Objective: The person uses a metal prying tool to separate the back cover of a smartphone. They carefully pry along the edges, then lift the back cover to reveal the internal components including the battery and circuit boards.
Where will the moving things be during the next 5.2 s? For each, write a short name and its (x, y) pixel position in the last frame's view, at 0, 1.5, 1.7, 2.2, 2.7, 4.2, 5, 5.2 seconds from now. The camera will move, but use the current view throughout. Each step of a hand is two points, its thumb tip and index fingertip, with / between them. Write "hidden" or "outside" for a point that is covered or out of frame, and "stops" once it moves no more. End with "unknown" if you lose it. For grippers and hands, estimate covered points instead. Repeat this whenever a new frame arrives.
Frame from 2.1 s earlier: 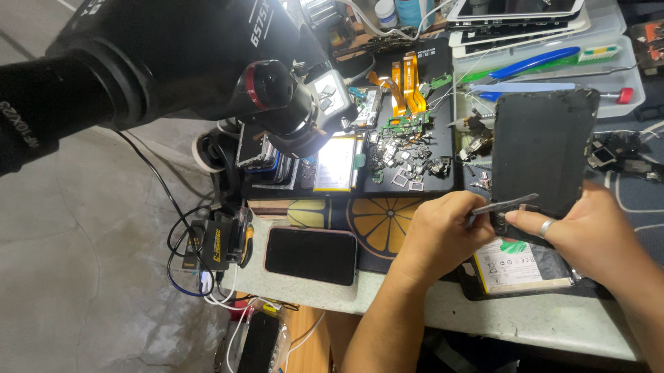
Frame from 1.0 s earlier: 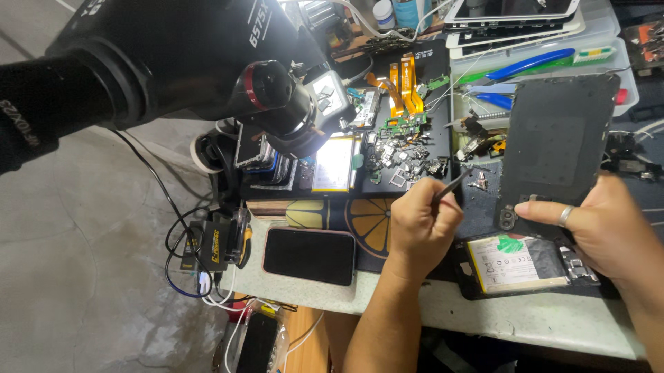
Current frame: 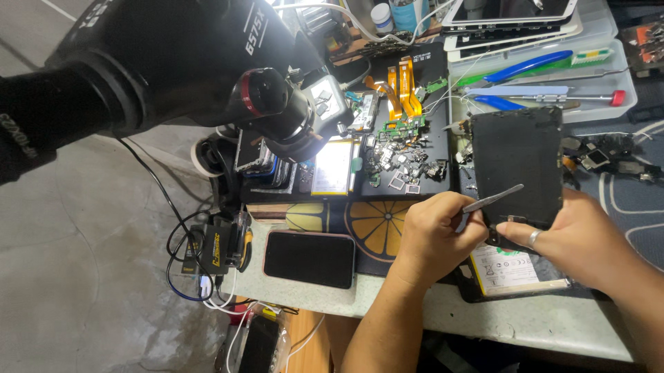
black phone back cover: (518, 176) (529, 172) (523, 176) (524, 174) (511, 183) (527, 261) (531, 264) (527, 266)
thin metal prying tool: (486, 201) (467, 189) (474, 196) (434, 193) (472, 191) (469, 189) (463, 185) (462, 188)
left hand: (481, 214)/(475, 207) (481, 212)/(476, 202) (482, 211)/(475, 205) (441, 192)/(436, 199) (468, 200)/(463, 205) (465, 211)/(456, 217) (464, 208)/(461, 211) (461, 212)/(454, 213)
right hand: (502, 228)/(500, 208) (517, 225)/(506, 202) (508, 231)/(498, 201) (511, 227)/(503, 206) (501, 238)/(497, 219) (501, 226)/(491, 207) (498, 230)/(483, 202) (490, 233)/(475, 209)

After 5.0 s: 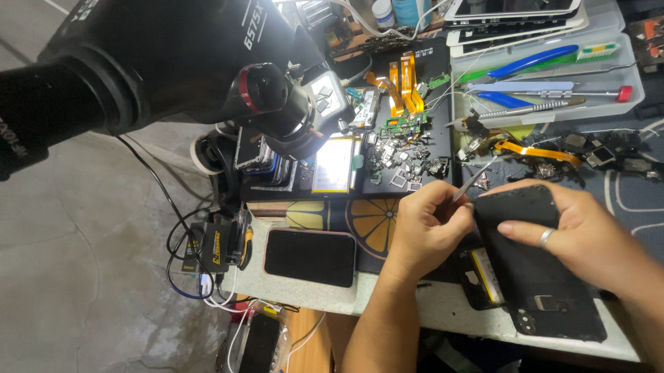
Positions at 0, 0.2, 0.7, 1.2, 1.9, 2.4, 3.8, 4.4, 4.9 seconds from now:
black phone back cover: (537, 265) (533, 267) (556, 253) (548, 235) (508, 189) (506, 185) (317, 251) (332, 250) (322, 258)
thin metal prying tool: (468, 184) (467, 187) (449, 187) (466, 189) (437, 182) (437, 182) hidden (327, 283) (465, 290)
left hand: (469, 208)/(466, 210) (466, 212)/(459, 213) (451, 197)/(442, 208) (475, 200)/(466, 217) (456, 198)/(457, 192) (459, 192)/(459, 190) (293, 244)/(287, 235) (328, 241)/(328, 233) (454, 256)/(468, 228)
right hand: (504, 230)/(488, 201) (495, 233)/(480, 208) (531, 213)/(516, 186) (551, 181)/(534, 174) (564, 157)/(566, 144) (572, 159)/(559, 138) (506, 222)/(486, 201) (538, 194)/(510, 178) (533, 210)/(523, 210)

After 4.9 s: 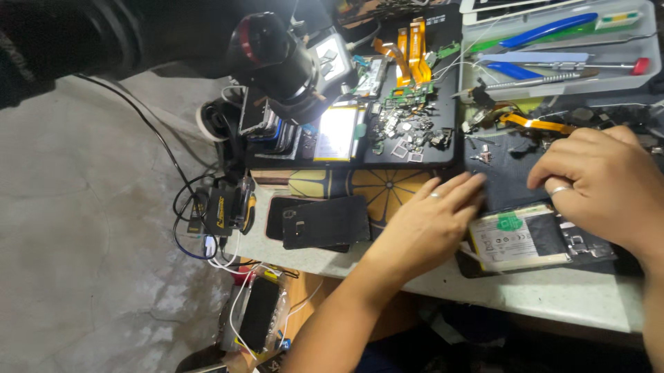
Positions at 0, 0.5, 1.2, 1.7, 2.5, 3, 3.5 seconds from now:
thin metal prying tool: (471, 257) (470, 280) (466, 279) (449, 226) (423, 144) hidden hidden
opened smartphone with exposed battery: (534, 240) (541, 250) (575, 142) (595, 111) (556, 154) (569, 196) (565, 216)
left hand: (464, 223)/(480, 196) (448, 236)/(472, 201) (439, 235)/(440, 235) (515, 155)/(518, 127) (461, 148)/(469, 122) (482, 155)/(491, 149) (453, 138)/(479, 157)
right hand: (550, 183)/(541, 182) (511, 257)/(501, 211) (610, 120)/(614, 102) (618, 112)/(629, 81) (620, 122)/(599, 118) (620, 136)/(609, 139) (568, 190)/(571, 167)

